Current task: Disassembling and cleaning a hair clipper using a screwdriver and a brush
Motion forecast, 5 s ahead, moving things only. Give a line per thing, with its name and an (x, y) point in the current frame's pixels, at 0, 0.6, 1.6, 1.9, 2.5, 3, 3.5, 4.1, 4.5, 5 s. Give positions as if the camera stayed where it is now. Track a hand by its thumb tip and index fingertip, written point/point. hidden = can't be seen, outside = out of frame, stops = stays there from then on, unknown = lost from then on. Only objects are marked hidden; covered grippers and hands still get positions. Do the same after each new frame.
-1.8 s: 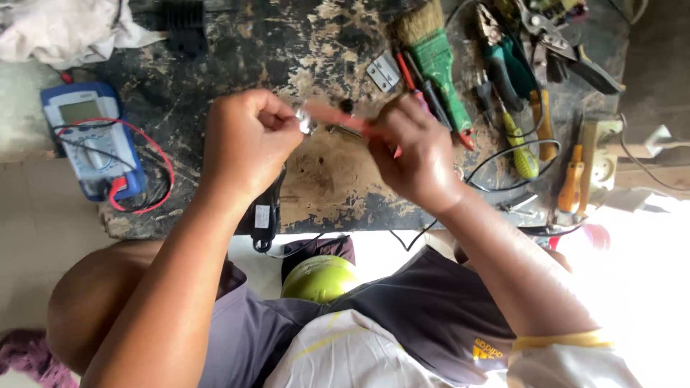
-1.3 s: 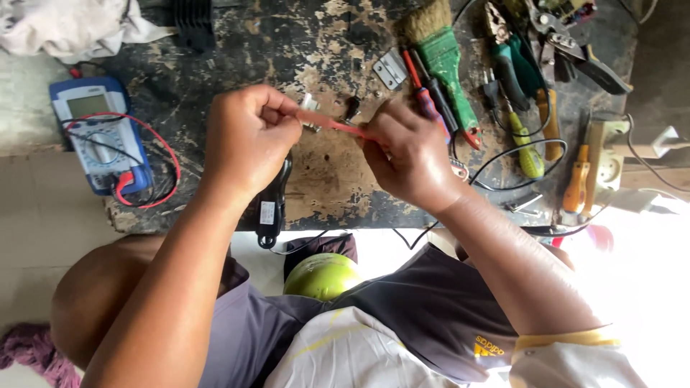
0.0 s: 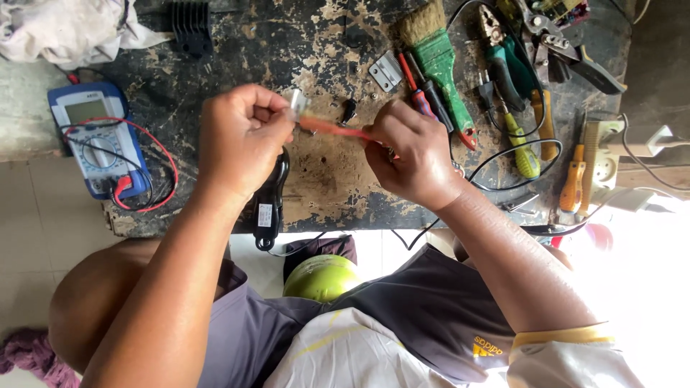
orange toothbrush: (345, 130) (358, 107) (351, 103) (346, 97) (339, 120) (350, 106) (362, 101) (338, 123) (347, 95) (352, 105)
small silver clipper blade: (296, 103) (308, 113) (330, 109) (313, 104) (307, 124) (304, 117) (295, 109) (284, 109) (293, 113) (293, 112)
left hand: (289, 117)/(288, 114) (292, 123)/(299, 116) (326, 121)/(325, 120) (305, 109)/(305, 110) (301, 126)/(305, 121) (295, 116)/(293, 116) (284, 114)/(281, 111) (283, 111)/(278, 113) (286, 117)/(282, 117) (285, 118)/(283, 117)
right hand: (366, 135)/(370, 140) (364, 133)/(371, 121) (343, 119)/(340, 123) (340, 120)/(343, 109) (353, 126)/(347, 129) (363, 118)/(356, 113) (369, 108)/(365, 110) (348, 128)/(351, 135) (360, 106)/(357, 109) (360, 116)/(358, 115)

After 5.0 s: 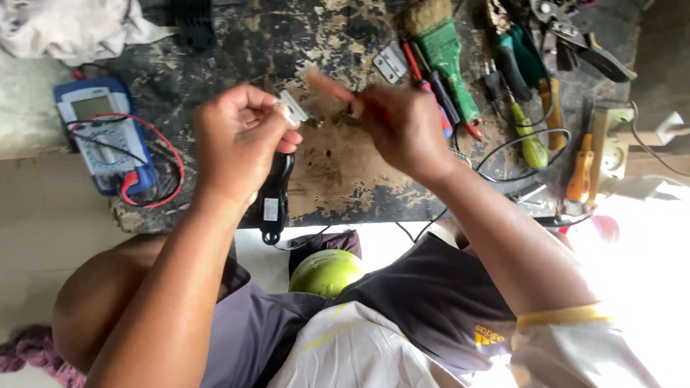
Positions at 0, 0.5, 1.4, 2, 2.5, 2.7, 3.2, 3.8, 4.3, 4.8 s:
orange toothbrush: (351, 98) (357, 87) (357, 81) (349, 92) (342, 101) (333, 117) (336, 120) (348, 97) (355, 89) (412, 60)
small silver clipper blade: (292, 107) (308, 114) (324, 112) (297, 105) (293, 100) (284, 92) (285, 89) (299, 107) (298, 112) (303, 120)
left hand: (285, 113)/(282, 112) (300, 120)/(299, 117) (316, 120)/(319, 120) (294, 109)/(291, 110) (291, 104)/(286, 106) (290, 98)/(288, 102) (287, 99)/(282, 101) (296, 112)/(293, 113) (298, 119)/(293, 118) (299, 134)/(299, 134)
right hand: (360, 109)/(358, 108) (348, 118)/(344, 113) (345, 100)/(341, 121) (353, 104)/(362, 116) (346, 111)/(354, 117) (346, 131)/(344, 137) (344, 131)/(345, 138) (352, 112)/(357, 123) (362, 101)/(363, 116) (418, 65)/(416, 59)

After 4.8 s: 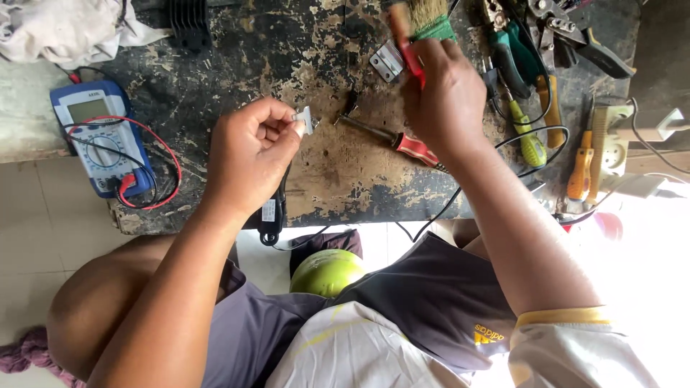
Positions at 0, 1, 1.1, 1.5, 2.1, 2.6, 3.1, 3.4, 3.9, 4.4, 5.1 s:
orange toothbrush: (412, 58) (415, 82) stops
small silver clipper blade: (303, 120) (313, 127) (308, 122) (314, 127) (311, 125) (305, 138) (298, 142) (293, 149) (290, 158) (287, 151) (284, 146)
black hair clipper: (273, 207) (273, 207) (273, 207) (273, 207) (272, 183) (283, 167) (304, 164) (307, 163) (307, 171) (305, 180) (292, 181)
left hand: (299, 134)/(298, 133) (299, 131)/(299, 141) (288, 125)/(292, 139) (258, 138)/(229, 119) (311, 164)/(291, 135) (314, 163)/(294, 133) (306, 161)/(294, 135) (302, 161)/(292, 147) (303, 170)/(295, 156) (290, 162)/(294, 150) (273, 150)/(286, 143)
right hand: (418, 63)/(416, 58) (326, 131)/(319, 134) (324, 129)/(321, 135) (323, 129)/(323, 129) (320, 125)/(323, 128) (314, 141)/(316, 138) (306, 143)/(312, 142) (302, 147)/(306, 148) (302, 154)/(305, 155) (304, 147)/(304, 150) (310, 141)/(310, 155)

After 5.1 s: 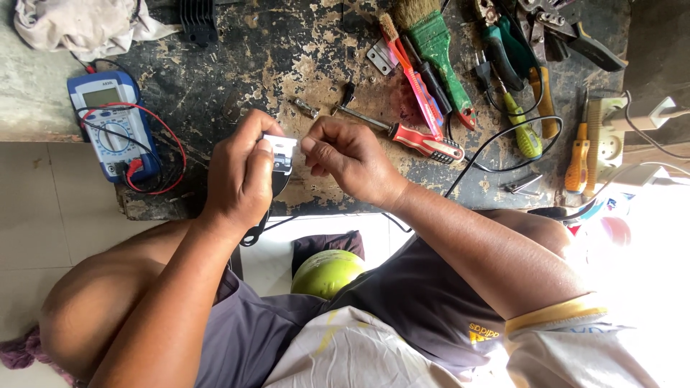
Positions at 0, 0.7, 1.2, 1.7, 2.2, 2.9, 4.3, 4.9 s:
orange toothbrush: (413, 78) (413, 78) (413, 78) (401, 69) (324, 138) (322, 126) (411, 48) (423, 68)
small silver clipper blade: (280, 147) (281, 150) (272, 145) (273, 143) (270, 139) (271, 138) (268, 125) (262, 117)
black hair clipper: (275, 181) (275, 181) (267, 180) (267, 176) (267, 173) (267, 172) (263, 173) (266, 169)
left hand: (268, 150)/(282, 143) (256, 142)/(273, 121) (244, 135)/(256, 106) (245, 134)/(257, 101) (239, 134)/(259, 101) (245, 140)/(250, 90) (246, 105)/(249, 88) (227, 100)/(245, 85)
right hand: (307, 141)/(307, 155) (322, 111)/(330, 134) (409, 75)/(389, 58) (408, 80)/(421, 83) (347, 144)/(343, 146) (340, 140)/(341, 141) (426, 75)/(427, 54) (367, 97)/(365, 103)

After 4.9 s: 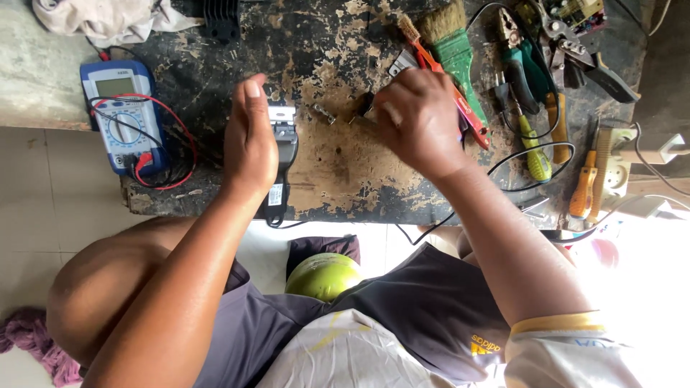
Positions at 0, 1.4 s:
left hand: (252, 93)/(267, 80) (318, 128)/(323, 121)
right hand: (382, 102)/(381, 107) (348, 130)/(346, 123)

